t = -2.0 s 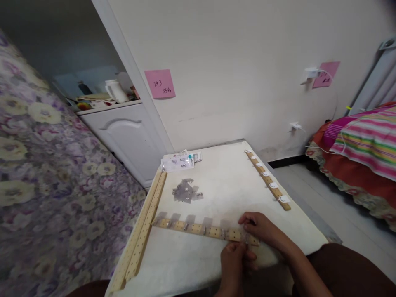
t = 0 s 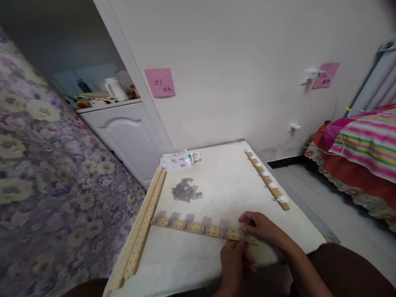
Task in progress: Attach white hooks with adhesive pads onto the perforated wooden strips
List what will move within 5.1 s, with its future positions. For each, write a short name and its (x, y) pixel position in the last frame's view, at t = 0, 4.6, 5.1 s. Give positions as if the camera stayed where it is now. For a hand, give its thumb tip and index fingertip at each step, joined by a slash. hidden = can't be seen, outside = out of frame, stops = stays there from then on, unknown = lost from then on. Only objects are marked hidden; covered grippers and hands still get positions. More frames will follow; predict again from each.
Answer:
perforated wooden strip with clear hooks: (204, 229) (251, 177) (246, 180)
right hand: (246, 231)/(241, 225) (245, 171)/(246, 168) (237, 168)/(240, 166)

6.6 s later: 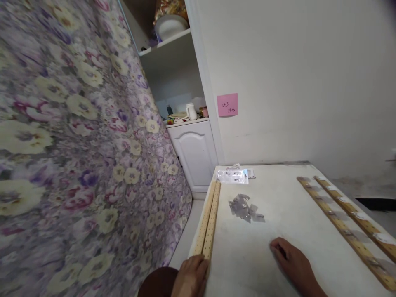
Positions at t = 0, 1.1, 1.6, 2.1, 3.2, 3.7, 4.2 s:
perforated wooden strip: (211, 224) (228, 232) (242, 241) hidden (273, 257) (270, 255) (275, 259)
left hand: (202, 276)/(211, 267) (230, 257)/(218, 240) unknown
right hand: (273, 246)/(274, 253) (254, 254)/(250, 250) (250, 275)/(239, 245) unknown

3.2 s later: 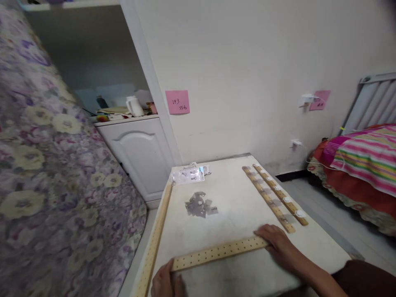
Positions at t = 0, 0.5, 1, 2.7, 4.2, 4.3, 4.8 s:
perforated wooden strip: (222, 251) (221, 250) (224, 251) (237, 259) stops
clear adhesive hook: hidden hidden hidden (213, 217) (201, 279) (201, 279) (197, 282)
right hand: (271, 247)/(255, 235) (268, 243)/(257, 235) (269, 243)/(259, 237) (221, 215)/(218, 215) (207, 274)/(201, 265) (208, 278)/(202, 265) (204, 272)/(199, 269)

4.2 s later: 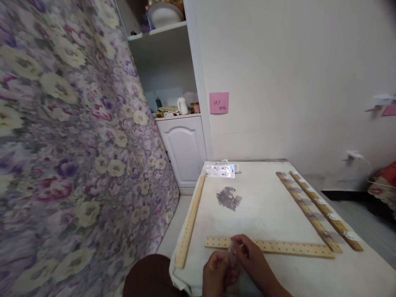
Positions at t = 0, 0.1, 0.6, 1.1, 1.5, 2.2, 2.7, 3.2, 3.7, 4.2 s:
clear adhesive hook: (233, 251) (233, 250) (225, 248) (202, 230) (197, 222) (200, 222) (202, 223) (206, 222) (207, 230) (202, 225)
left hand: (230, 254)/(228, 262) (230, 254)/(228, 263) (225, 255)/(225, 265) (210, 245)/(211, 255) (208, 245)/(210, 254) (209, 244)/(210, 254) (208, 244)/(210, 255) (209, 243)/(211, 254) (209, 244)/(210, 255) (206, 246)/(208, 255)
right hand: (238, 250)/(232, 242) (238, 253)/(232, 242) (235, 248)/(230, 244) (216, 234)/(211, 233) (215, 233)/(211, 232) (215, 232)/(211, 231) (213, 236)/(211, 231) (213, 239)/(211, 232) (213, 239)/(211, 229) (254, 254)/(249, 242)

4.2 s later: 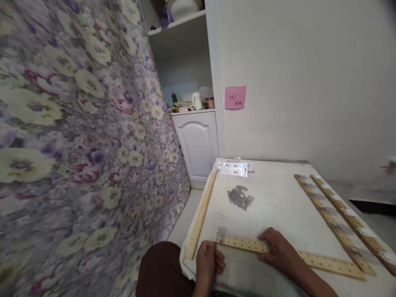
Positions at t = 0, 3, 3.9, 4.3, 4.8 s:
perforated wooden strip: (286, 255) (269, 244) stops
clear adhesive hook: hidden (253, 214) (245, 237) (240, 241) (245, 249)
left hand: (215, 240)/(217, 250) (233, 239)/(232, 246) (235, 235)/(235, 245) (234, 242)/(233, 249) (241, 249)/(240, 258)
right hand: (265, 256)/(260, 243) (257, 210)/(258, 213) (252, 234)/(249, 236) (248, 241)/(246, 237) (249, 242)/(248, 238)

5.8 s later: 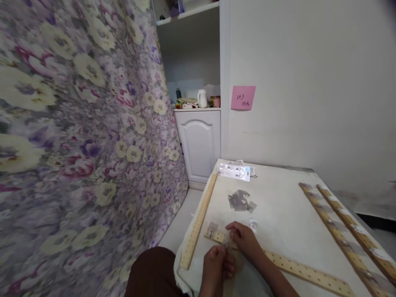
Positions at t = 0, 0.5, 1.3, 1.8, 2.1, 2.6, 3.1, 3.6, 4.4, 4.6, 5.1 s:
right hand: (234, 234)/(227, 230) (229, 229)/(224, 226) (229, 229)/(225, 226) (230, 229)/(225, 226) (230, 229)/(225, 227) (230, 229)/(225, 227) (230, 229)/(225, 227) (228, 230)/(225, 227) (227, 235)/(225, 228) (228, 234)/(226, 226) (249, 256)/(241, 245)

